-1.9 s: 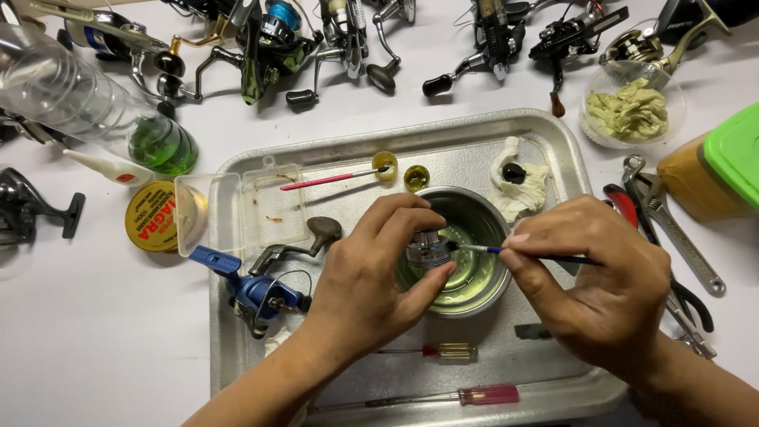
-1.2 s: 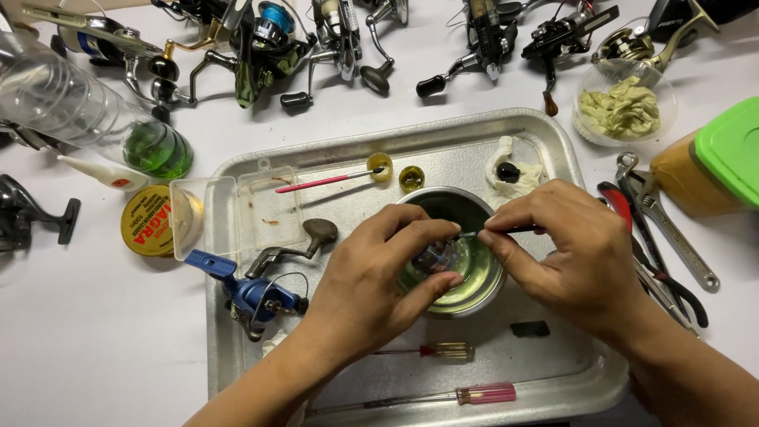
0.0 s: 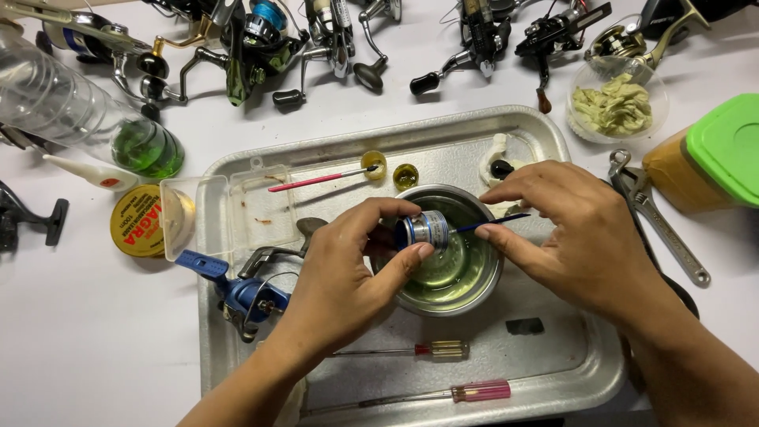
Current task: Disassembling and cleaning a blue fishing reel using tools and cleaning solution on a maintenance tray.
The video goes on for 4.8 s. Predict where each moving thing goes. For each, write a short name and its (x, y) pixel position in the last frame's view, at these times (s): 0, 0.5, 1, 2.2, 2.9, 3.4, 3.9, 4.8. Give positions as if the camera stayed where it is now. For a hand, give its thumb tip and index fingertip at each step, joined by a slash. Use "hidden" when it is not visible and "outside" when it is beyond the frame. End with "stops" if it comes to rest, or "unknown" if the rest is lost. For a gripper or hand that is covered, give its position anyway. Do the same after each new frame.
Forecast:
blue and silver reel spool: (423, 231) (431, 237) (432, 251) (430, 258) (433, 263) (431, 265) stops
blue-handled paintbrush: (482, 224) (469, 232) stops
small dark sandpaper piece: (524, 326) (518, 325) (518, 302) hidden (461, 255) hidden hidden hidden
left hand: (427, 249)/(419, 216) (428, 245)/(429, 229) (425, 265)/(436, 225) (418, 272)/(441, 230) (421, 276)/(449, 239) (425, 286)/(438, 253) (427, 286)/(441, 256) (426, 289)/(442, 259)
right hand: (483, 227)/(486, 200) (519, 334)/(517, 315) (527, 307)/(526, 299) (473, 270)/(450, 265) (459, 270)/(467, 255) (454, 285)/(479, 272) (456, 281)/(486, 268) (452, 289)/(493, 283)

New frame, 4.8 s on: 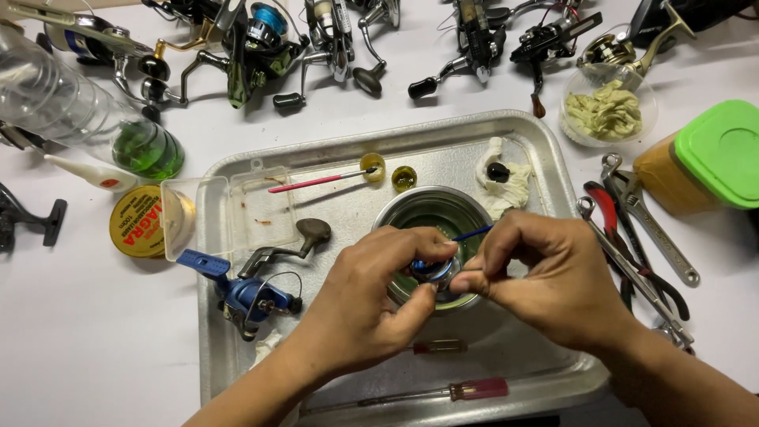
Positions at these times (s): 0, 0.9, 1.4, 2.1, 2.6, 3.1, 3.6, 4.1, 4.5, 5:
blue and silver reel spool: (435, 270) (434, 273) (439, 264) (431, 253) (428, 252) (431, 255) (435, 253) (433, 254) (433, 259) (430, 263)
small dark sandpaper piece: hidden hidden (486, 303) (522, 284) (447, 244) (452, 246) (505, 241) (560, 236) (499, 244) (451, 251)
left hand: (428, 288)/(444, 259) (426, 287)/(449, 256) (420, 270)/(442, 241) (420, 256)/(439, 222) (415, 251)/(434, 223) (417, 256)/(436, 223) (412, 256)/(434, 228) (414, 256)/(433, 225) (413, 260)/(434, 230) (422, 260)/(439, 227)
right hand: (453, 289)/(493, 283) (462, 282)/(498, 274) (493, 309)/(505, 296) (524, 293)/(542, 274) (463, 264)/(448, 256) (460, 267)/(464, 258) (524, 230)/(525, 217) (544, 248)/(571, 231) (484, 275)/(510, 254) (450, 265)/(456, 256)

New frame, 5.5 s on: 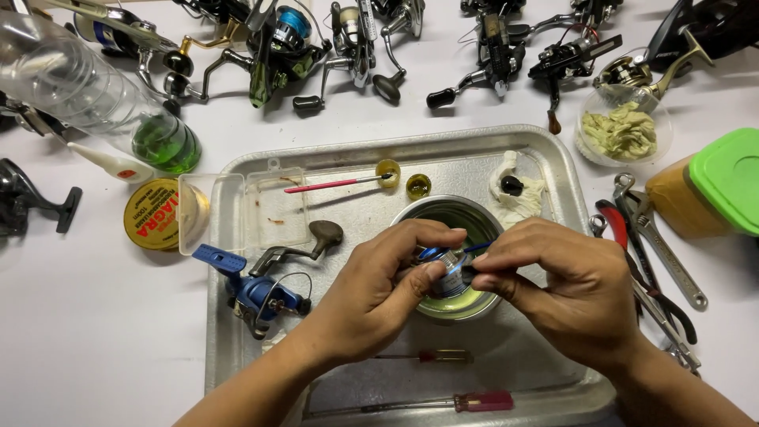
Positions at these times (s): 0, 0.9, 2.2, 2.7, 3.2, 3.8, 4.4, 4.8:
blue and silver reel spool: (447, 270) (448, 278) (452, 283) (455, 282) (452, 278) (439, 256) (427, 246) (434, 250)
blue-handled paintbrush: (480, 247) (480, 247) (480, 247) (480, 247) (480, 247) (480, 247) (473, 247) (500, 227)
small dark sandpaper piece: (467, 274) hidden hidden hidden hidden (489, 336) stops
left hand: (439, 268)/(459, 238) (453, 279)/(466, 255) (452, 282)/(470, 260) (449, 279)/(470, 260) (441, 274)/(466, 255) (426, 262)/(453, 232) (419, 262)/(439, 220) (435, 267)/(436, 231)
right hand: (470, 284)/(477, 265) (484, 280)/(479, 283) (489, 288)/(478, 289) (492, 275)/(485, 279) (490, 261)/(484, 262) (517, 254)/(515, 229) (494, 252)/(484, 245) (507, 233)/(505, 225)

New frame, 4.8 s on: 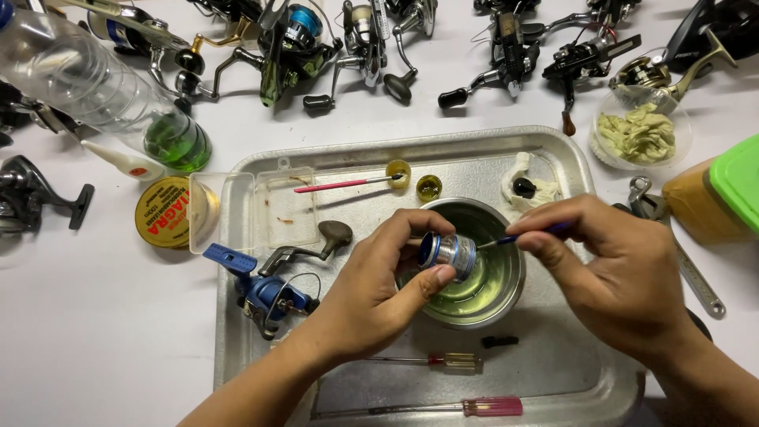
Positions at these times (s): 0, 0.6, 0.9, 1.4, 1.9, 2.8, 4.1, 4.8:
blue and silver reel spool: (447, 254) (461, 262) (459, 260) (460, 255) (461, 255) (452, 253) (447, 262) (464, 269)
blue-handled paintbrush: (522, 235) (548, 262) (566, 251) hidden hidden (521, 241) (493, 240) (542, 261)
left hand: (448, 271)/(449, 235) (458, 280)/(461, 240) (458, 280)/(454, 247) (465, 280)/(452, 241) (468, 284)/(448, 247) (457, 283)/(435, 258) (442, 289)/(463, 222) (455, 297)/(465, 244)
right hand: (522, 237)/(519, 230) (560, 276)/(564, 260) (583, 255)/(583, 246) (479, 286)/(471, 259) (488, 283)/(476, 262) (502, 252)/(510, 228) (490, 251)/(491, 238) (551, 273)/(545, 262)

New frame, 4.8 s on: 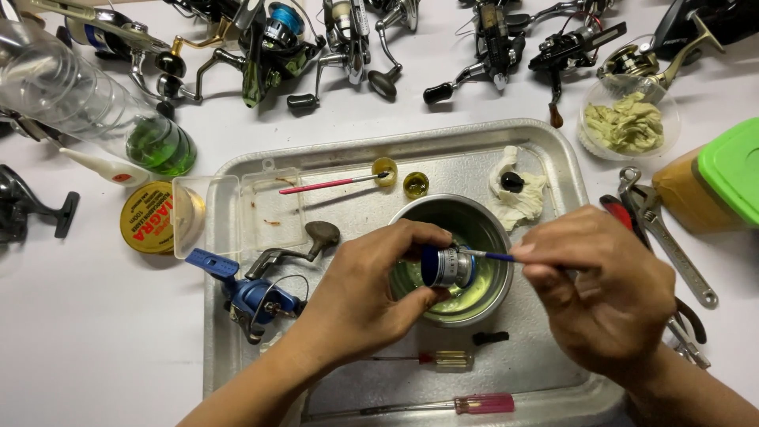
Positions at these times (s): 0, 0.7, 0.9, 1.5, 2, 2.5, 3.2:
blue and silver reel spool: (447, 266) (440, 257) (443, 262) (437, 257) (427, 252) (433, 252) (421, 250)
blue-handled paintbrush: (512, 257) (502, 280) (486, 257) (501, 242) (511, 254) (484, 267) (478, 253)
left hand: (440, 295)/(447, 241) (446, 289)/(432, 235) (444, 290)/(438, 244) (439, 281)/(442, 242) (442, 276)/(435, 228) (438, 277)/(435, 237) (417, 276)/(430, 223)
right hand: (531, 268)/(525, 257) (513, 294)/(516, 279) (501, 275)/(502, 261) (504, 250)/(509, 243) (524, 253)/(524, 246) (492, 289)/(493, 274) (480, 259)/(476, 250)

